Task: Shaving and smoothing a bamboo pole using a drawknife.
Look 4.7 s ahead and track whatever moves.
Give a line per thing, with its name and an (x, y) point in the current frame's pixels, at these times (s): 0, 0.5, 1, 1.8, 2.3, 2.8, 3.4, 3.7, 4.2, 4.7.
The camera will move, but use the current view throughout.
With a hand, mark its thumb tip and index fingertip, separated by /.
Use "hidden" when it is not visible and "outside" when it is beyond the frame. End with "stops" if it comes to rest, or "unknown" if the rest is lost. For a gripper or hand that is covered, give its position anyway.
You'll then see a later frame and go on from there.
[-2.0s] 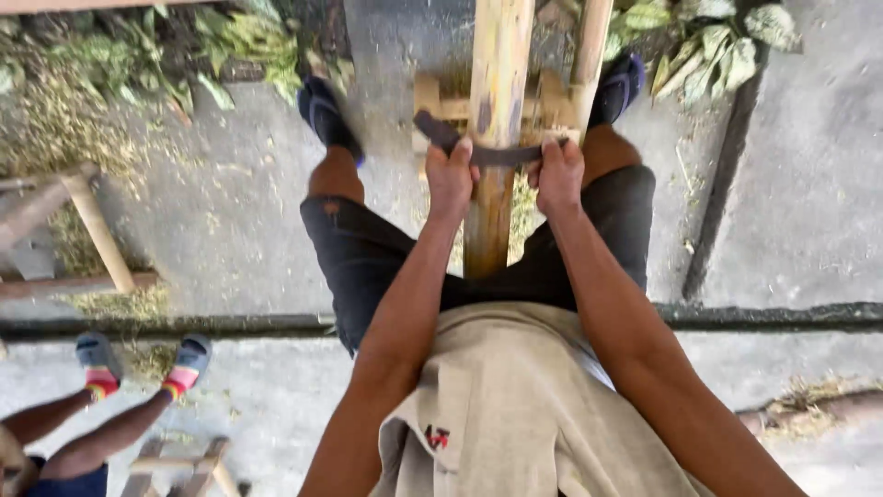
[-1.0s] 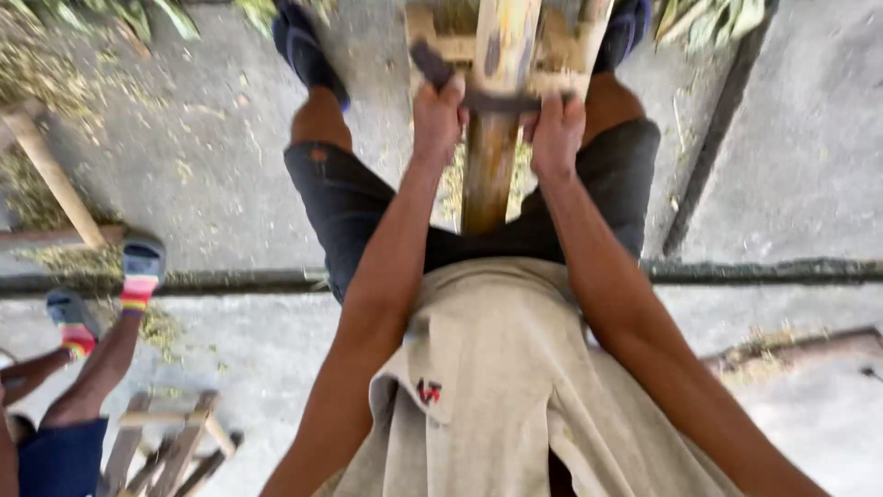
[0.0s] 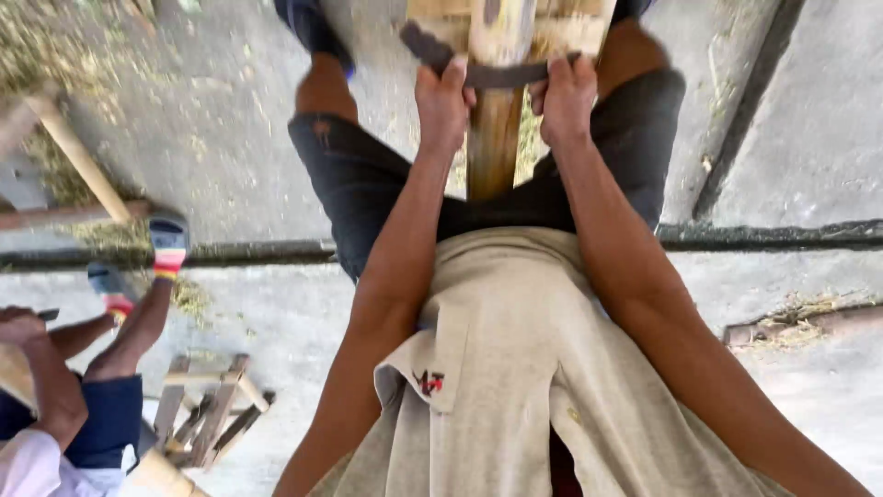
dark curved drawknife: (497, 77) (497, 87) (500, 96) (506, 90) (505, 91) (503, 93) (496, 123) (504, 121) (502, 81) (509, 102)
left hand: (463, 86)/(459, 89) (469, 94)/(469, 106) (468, 101)/(452, 89) (473, 89)/(474, 89) (472, 87)/(468, 87) (470, 88)/(465, 84) (466, 93)/(465, 96) (470, 85)/(468, 94) (472, 85)/(475, 102) (473, 92)/(470, 92)
right hand: (557, 82)/(552, 83) (558, 96)/(552, 106) (556, 103)/(561, 85) (562, 89)/(556, 94) (562, 88)/(556, 97) (561, 87)/(555, 95) (558, 91)/(555, 103) (563, 89)/(559, 101) (560, 98)/(556, 107) (564, 89)/(557, 99)

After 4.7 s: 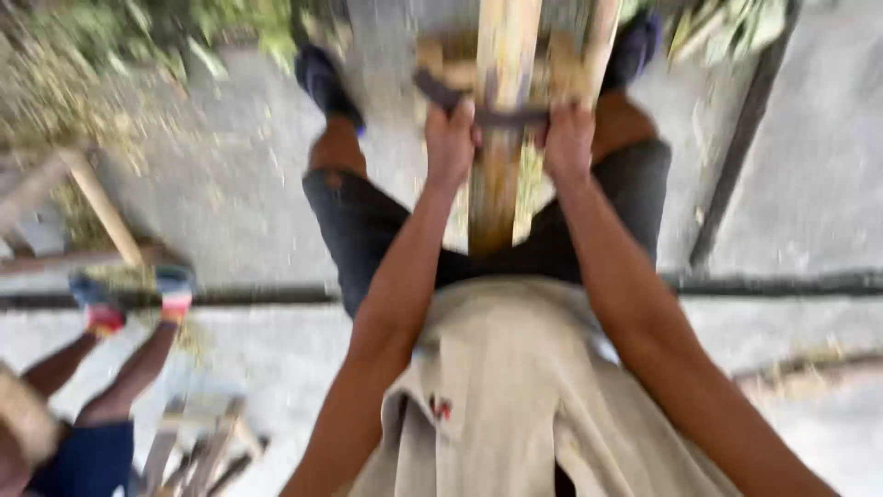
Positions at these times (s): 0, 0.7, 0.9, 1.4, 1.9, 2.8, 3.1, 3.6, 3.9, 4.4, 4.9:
dark curved drawknife: (499, 119) (491, 142) (490, 140) (491, 121) (495, 108) (498, 119) (500, 116) (516, 126) (516, 145) (490, 98) (484, 125)
left hand: (464, 110)/(461, 110) (457, 115)/(453, 120) (461, 112)/(458, 121) (463, 102)/(463, 106) (468, 111)/(465, 111) (460, 102)/(456, 103) (468, 98)/(462, 101) (478, 151)/(460, 110) (478, 161)/(480, 140) (462, 113)/(452, 113) (458, 132)/(443, 127)
right hand: (553, 105)/(546, 114) (547, 112)/(542, 123) (549, 112)/(543, 122) (547, 104)/(543, 113) (546, 116)/(545, 114) (555, 97)/(548, 96) (563, 97)/(557, 99) (600, 82)/(593, 90) (590, 107)/(582, 127) (527, 100)/(537, 103) (525, 104)/(541, 102)

